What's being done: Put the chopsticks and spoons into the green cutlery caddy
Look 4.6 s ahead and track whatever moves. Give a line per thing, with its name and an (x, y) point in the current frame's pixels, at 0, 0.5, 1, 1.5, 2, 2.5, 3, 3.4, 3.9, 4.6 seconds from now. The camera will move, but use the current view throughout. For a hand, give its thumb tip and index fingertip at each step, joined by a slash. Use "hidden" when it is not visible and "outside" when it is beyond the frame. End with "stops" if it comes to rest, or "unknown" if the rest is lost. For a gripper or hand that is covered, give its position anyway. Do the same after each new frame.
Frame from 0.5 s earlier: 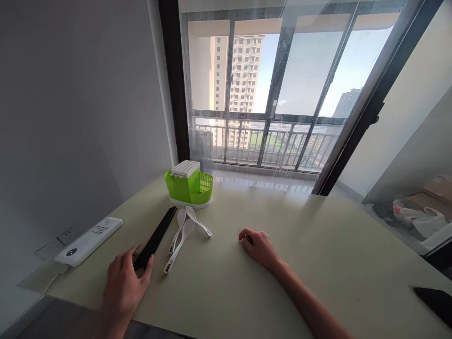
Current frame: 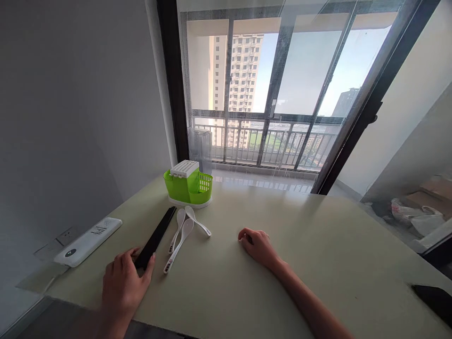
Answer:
pair of black chopsticks: (157, 240) (157, 241) (158, 241) (158, 241) (152, 243) (151, 242) (149, 242) (151, 242) (210, 241) (242, 252)
pair of black chopsticks: (155, 239) (156, 240) (156, 240) (157, 240) (151, 242) (150, 241) (148, 242) (148, 242) (209, 240) (243, 251)
pair of black chopsticks: (153, 239) (154, 240) (155, 240) (155, 240) (147, 241) (148, 240) (144, 241) (144, 240) (205, 239) (239, 249)
left hand: (152, 256)/(140, 252) (151, 256)/(139, 257) (155, 256)/(141, 260) (156, 254)/(143, 262) (150, 251)/(143, 261) (151, 253)/(145, 263) (150, 254)/(145, 266) (153, 252)/(149, 264) (210, 253)/(208, 262) (237, 263)/(238, 266)
right hand: (246, 238)/(240, 242) (246, 239)/(240, 242) (246, 238)/(240, 242) (246, 239)/(240, 242) (246, 238)/(240, 241) (246, 239)/(240, 241) (246, 239)/(240, 242) (246, 238)/(240, 242) (246, 237)/(239, 240) (252, 228)/(249, 220)

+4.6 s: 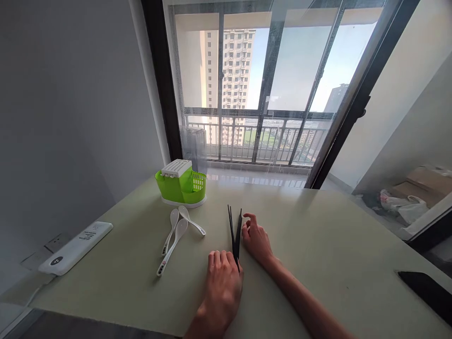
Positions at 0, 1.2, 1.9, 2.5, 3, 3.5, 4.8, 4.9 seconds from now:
bunch of white spoons: (177, 234) (177, 234) (180, 230) (180, 232) (192, 231) (242, 230) (258, 252) (258, 252)
left hand: (232, 262)/(233, 265) (217, 239)/(205, 225) (194, 246)/(188, 230) (182, 235)/(172, 235) (192, 236)/(191, 237) (244, 234)/(241, 232) (237, 203)/(229, 195) (217, 185)/(208, 175)
right hand: (246, 225)/(243, 218) (242, 230)/(239, 221) (242, 230)/(238, 223) (242, 230)/(237, 223) (241, 230)/(237, 224) (258, 210)/(246, 211) (250, 213)/(248, 214) (249, 214)/(247, 215)

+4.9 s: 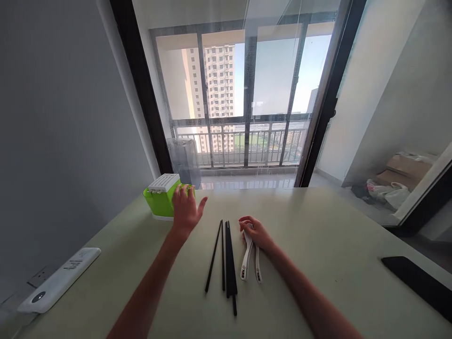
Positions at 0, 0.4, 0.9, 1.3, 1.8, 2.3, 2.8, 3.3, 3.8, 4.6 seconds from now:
green cutlery caddy: (168, 200) (172, 199) (195, 198) (226, 197) (240, 196) stops
left hand: (206, 197)/(196, 188) (173, 192)/(162, 183) (202, 194)/(195, 183) (237, 196)/(233, 181) (251, 197)/(248, 181) (202, 204)/(203, 201) (185, 214)/(188, 220) (191, 223)/(194, 226) (195, 229)/(196, 232) (196, 232)/(197, 234)
right hand: (240, 222)/(239, 222) (238, 222)/(238, 226) (239, 221)/(238, 225) (238, 223)/(236, 226) (238, 226)/(235, 229) (237, 228)/(234, 230) (239, 229)/(237, 232) (231, 221)/(228, 221) (225, 240)/(232, 239) (226, 256)/(224, 248)

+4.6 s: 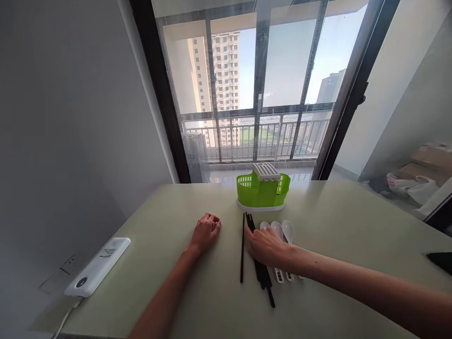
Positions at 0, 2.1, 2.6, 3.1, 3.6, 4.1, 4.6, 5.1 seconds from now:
pair of black chopsticks: (263, 262) (260, 254) (263, 253) (258, 251) (244, 223) (238, 208) (235, 205) (233, 203)
left hand: (220, 222)/(220, 224) (221, 223)/(221, 224) (221, 223)/(221, 224) (221, 224)/(222, 224) (231, 219)/(231, 221) (240, 226)/(246, 224) (239, 224)/(242, 224) (235, 220)/(235, 217)
right hand: (254, 245)/(250, 238) (251, 238)/(255, 239) (252, 236)/(253, 235) (248, 231)/(252, 229) (241, 216)/(248, 219) (238, 199)/(243, 205) (233, 195)/(236, 198) (231, 186)/(237, 194)

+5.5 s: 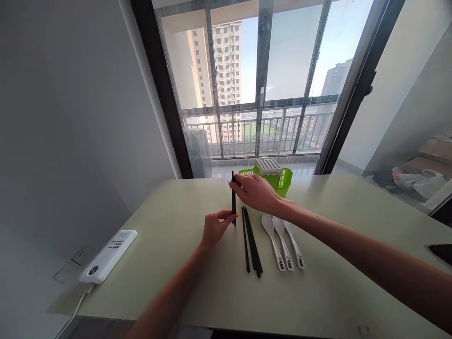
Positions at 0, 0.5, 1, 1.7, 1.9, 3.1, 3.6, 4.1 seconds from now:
pair of black chopsticks: (234, 198) (235, 200) (235, 192) (252, 159) (254, 163) (247, 167) stops
left hand: (237, 214)/(237, 213) (239, 217)/(238, 217) (237, 215)/(233, 210) (233, 215)/(227, 212) (233, 217)/(228, 213) (234, 218)/(232, 215) (234, 220)/(234, 218) (234, 221)/(234, 218)
right hand: (232, 183)/(237, 191) (234, 187)/(238, 193) (236, 177)/(240, 184) (259, 149)/(261, 153) (258, 151)/(261, 156) (236, 190)/(229, 190) (246, 226)/(252, 228) (253, 234)/(258, 241)

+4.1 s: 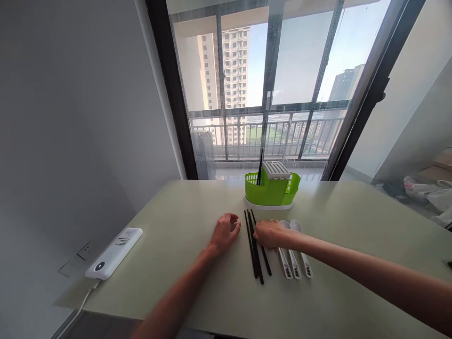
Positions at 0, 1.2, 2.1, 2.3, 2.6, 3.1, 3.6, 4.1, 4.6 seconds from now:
pair of black chopsticks: (260, 245) hidden (246, 207) (246, 208) (246, 208) (251, 196) (258, 145) (256, 166) (258, 171)
left hand: (240, 223)/(240, 220) (242, 223)/(241, 221) (248, 222)/(252, 227) (248, 223)/(251, 223) (249, 225)/(251, 224) (246, 220)/(248, 217) (229, 206)/(233, 213) (238, 214)/(241, 220) (241, 215)/(243, 224)

